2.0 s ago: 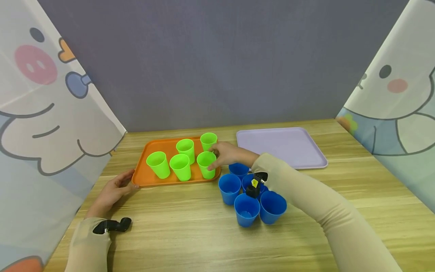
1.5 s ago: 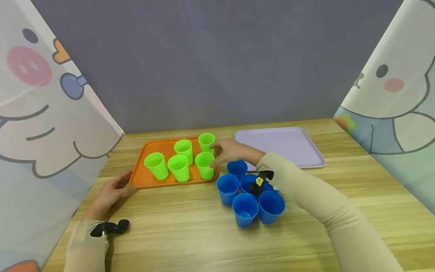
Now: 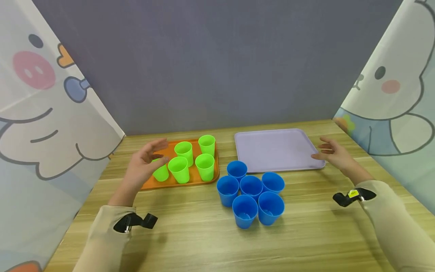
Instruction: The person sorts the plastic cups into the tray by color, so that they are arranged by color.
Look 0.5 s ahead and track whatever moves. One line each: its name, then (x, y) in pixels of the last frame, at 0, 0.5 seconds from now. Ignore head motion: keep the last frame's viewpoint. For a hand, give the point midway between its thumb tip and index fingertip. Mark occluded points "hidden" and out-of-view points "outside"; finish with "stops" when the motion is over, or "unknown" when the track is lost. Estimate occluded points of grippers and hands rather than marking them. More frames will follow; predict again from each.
left hand: (164, 149) (199, 156)
right hand: (321, 147) (323, 158)

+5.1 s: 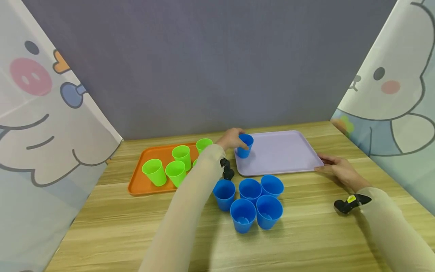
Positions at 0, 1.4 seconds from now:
left hand: (248, 140) (243, 126)

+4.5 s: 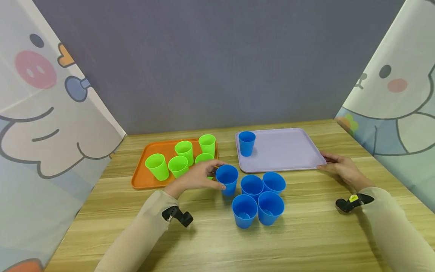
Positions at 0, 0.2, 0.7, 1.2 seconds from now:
blue plastic cup: (228, 180) (229, 173) (234, 149) (250, 140)
left hand: (226, 179) (227, 172) (234, 147) (251, 135)

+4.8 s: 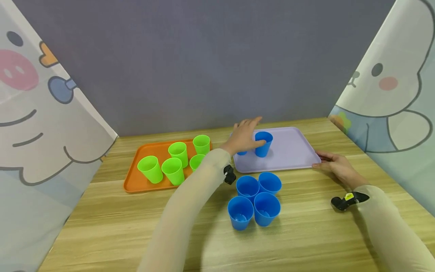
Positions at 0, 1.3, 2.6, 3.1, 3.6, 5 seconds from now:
blue plastic cup: (247, 187) (247, 187) (247, 187) (247, 188) (245, 187) (247, 153)
left hand: (266, 129) (270, 171) (248, 189) (246, 190) (245, 189) (249, 151)

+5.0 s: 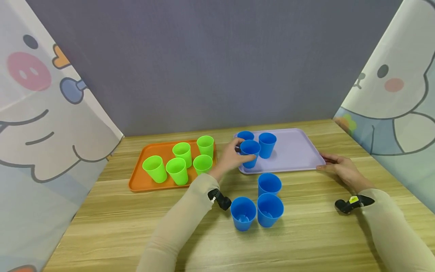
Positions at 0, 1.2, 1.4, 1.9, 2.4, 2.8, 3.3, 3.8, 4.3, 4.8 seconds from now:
left hand: (252, 151) (248, 145) (248, 145) (249, 146) (246, 142) (252, 149) (252, 176) (256, 184) (268, 185) (272, 186)

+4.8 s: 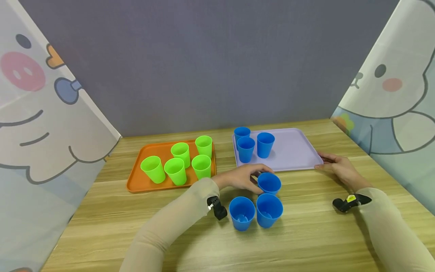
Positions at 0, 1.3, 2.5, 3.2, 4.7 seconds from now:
blue plastic cup: (269, 184) (272, 159) (271, 157) (272, 156) (277, 156)
left hand: (271, 186) (276, 155) (274, 152) (275, 151) (280, 146)

